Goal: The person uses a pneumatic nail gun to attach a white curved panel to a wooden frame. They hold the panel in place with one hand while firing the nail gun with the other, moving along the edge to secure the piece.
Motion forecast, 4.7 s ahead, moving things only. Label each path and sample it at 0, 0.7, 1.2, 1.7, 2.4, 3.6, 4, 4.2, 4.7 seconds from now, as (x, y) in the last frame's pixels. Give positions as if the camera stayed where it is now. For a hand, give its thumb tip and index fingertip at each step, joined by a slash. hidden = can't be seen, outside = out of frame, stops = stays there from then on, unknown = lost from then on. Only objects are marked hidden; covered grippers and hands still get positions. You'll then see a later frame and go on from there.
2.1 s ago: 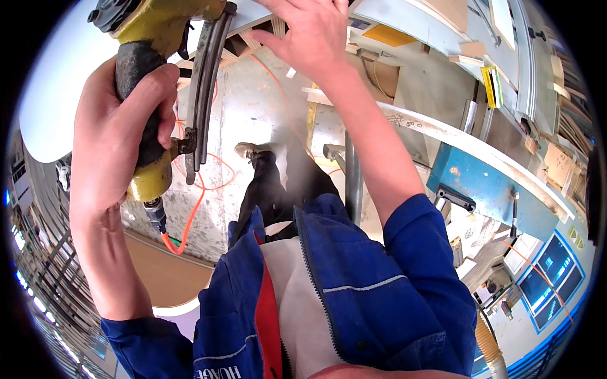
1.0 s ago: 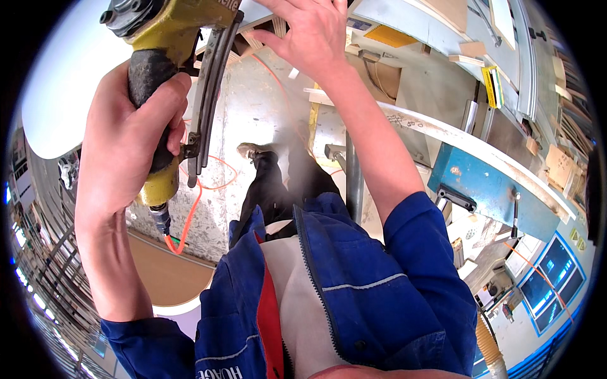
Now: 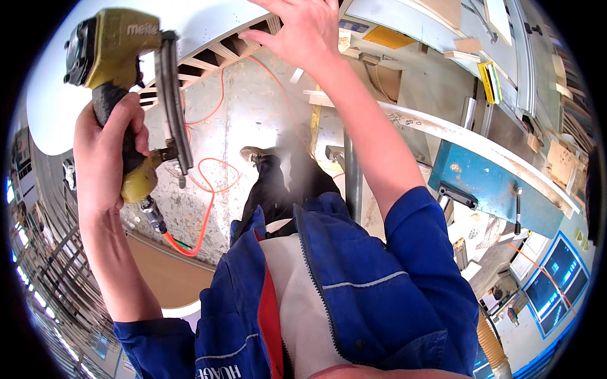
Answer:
yellow pneumatic nail gun: (128, 85) (118, 101) (118, 98) (202, 34) (211, 36) (206, 39) (197, 34) (207, 33) (210, 34)
left hand: (136, 96)/(134, 111) (126, 109)/(124, 123) (126, 111)/(124, 122) (212, 29)/(198, 45) (226, 37)/(207, 60) (220, 46)/(204, 67) (212, 40)/(199, 61) (222, 41)/(208, 58) (220, 41)/(207, 60)
right hand: (250, 29)/outside (279, 19)/outside stops

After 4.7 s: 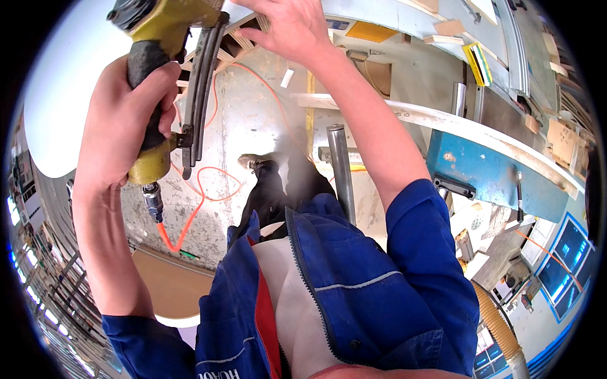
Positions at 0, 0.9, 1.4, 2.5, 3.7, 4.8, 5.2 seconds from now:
yellow pneumatic nail gun: (166, 62) (110, 84) (109, 87) (106, 93) outside outside outside
left hand: (175, 67)/(168, 85) (115, 95)/(114, 106) (113, 96)/(113, 108) (109, 99)/(111, 106) outside outside outside
right hand: (243, 29)/outside (268, 19)/outside (270, 13)/(289, 7) outside (300, 4)/outside stops

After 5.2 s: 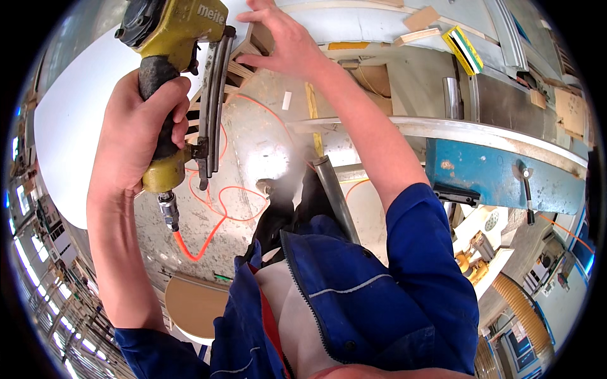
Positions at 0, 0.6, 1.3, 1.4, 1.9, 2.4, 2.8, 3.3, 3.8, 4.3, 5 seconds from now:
yellow pneumatic nail gun: (177, 74) (177, 80) (92, 166) (92, 165) (91, 163) (91, 161) (91, 158) (97, 153) (134, 279) (231, 301) (219, 298)
orange air hose: (222, 221) (222, 221) (222, 221) (222, 221) (222, 221) (222, 221) (222, 221) (222, 221) (222, 221) (241, 222) (181, 247)
left hand: (188, 82)/(185, 95) (187, 90)/(183, 102) (95, 175)/(98, 172) (96, 172)/(100, 167) (95, 168)/(94, 176) (93, 165)/(93, 175) (94, 162)/(94, 174) (105, 165)/(107, 172) (144, 285)/(145, 276) (226, 300)/(227, 301) (219, 305)/(219, 303)

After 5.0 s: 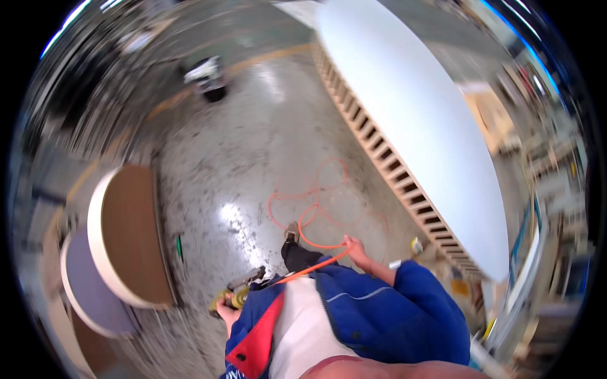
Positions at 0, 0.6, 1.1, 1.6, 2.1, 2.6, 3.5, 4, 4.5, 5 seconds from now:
yellow pneumatic nail gun: (234, 296) hidden hidden (312, 78) (266, 39) (273, 31) (307, 12) hidden hidden hidden
orange air hose: (327, 261) (325, 229) (272, 257) (408, 71) (379, 48) (372, 45) (368, 21) (365, 38) (350, 50) (408, 50)
left hand: (220, 294)/(224, 294) (225, 165)/(228, 166) (272, 102)/(271, 102) (307, 72)/(305, 72) (264, 36)/(263, 37) (271, 30)/(270, 30) (307, 9)/(305, 9) (334, 17)/(333, 17) (374, 26)/(373, 26) (409, 44)/(408, 44)
right hand: (346, 245)/(343, 248) (348, 220)/(342, 231) (268, 271)/(264, 271) (448, 39)/(455, 45) (432, 33)/(435, 35) (411, 44)/(411, 47) (387, 18)/(390, 21) (361, 20)/(363, 23) (358, 18)/(359, 19) (414, 28)/(412, 32)

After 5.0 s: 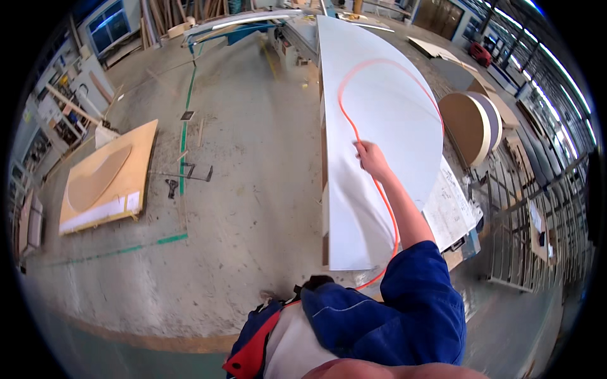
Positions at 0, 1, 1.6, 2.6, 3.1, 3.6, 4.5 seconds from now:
yellow pneumatic nail gun: hidden hidden (190, 125) (214, 75) (252, 17) (283, 22) (306, 9)
orange air hose: (355, 131) (342, 79) (311, 70) (296, 31) (299, 30) (303, 22) (292, 24)
left hand: (226, 336)/(228, 337) (186, 171)/(187, 172) (192, 122)/(193, 122) (212, 71)/(213, 72) (252, 18)/(251, 18) (279, 21)/(284, 22) (306, 9)/(304, 9)
right hand: (356, 142)/(354, 147) (321, 79)/(322, 80) (340, 74)/(347, 78) (306, 31)/(307, 32) (304, 26)/(304, 28) (308, 26)/(313, 29) (312, 29)/(315, 31)

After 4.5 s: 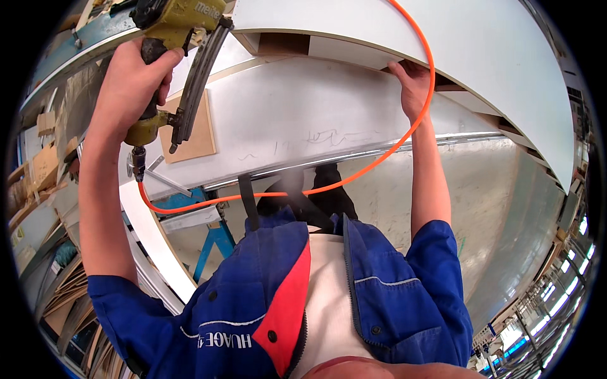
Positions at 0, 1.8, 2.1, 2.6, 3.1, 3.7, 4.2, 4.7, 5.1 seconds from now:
yellow pneumatic nail gun: (171, 57) (202, 69) (194, 63) (175, 71) (230, 137) (251, 133) (252, 123) (265, 119) (265, 119)
left hand: (181, 52)/(168, 68) (173, 61)/(167, 70) (166, 70)/(163, 78) (155, 86)/(146, 113) (233, 148)/(228, 146) (251, 140)/(250, 140) (246, 133)/(233, 123) (313, 59)/(301, 42) (296, 66)/(290, 49)
right hand: (391, 62)/(394, 52) (387, 47)/(386, 11) (378, 47)/(358, 8) (381, 52)/(353, 22) (364, 38)/(328, 9) (359, 28)/(326, 10) (363, 26)/(330, 8) (337, 40)/(315, 16) (340, 39)/(315, 17)

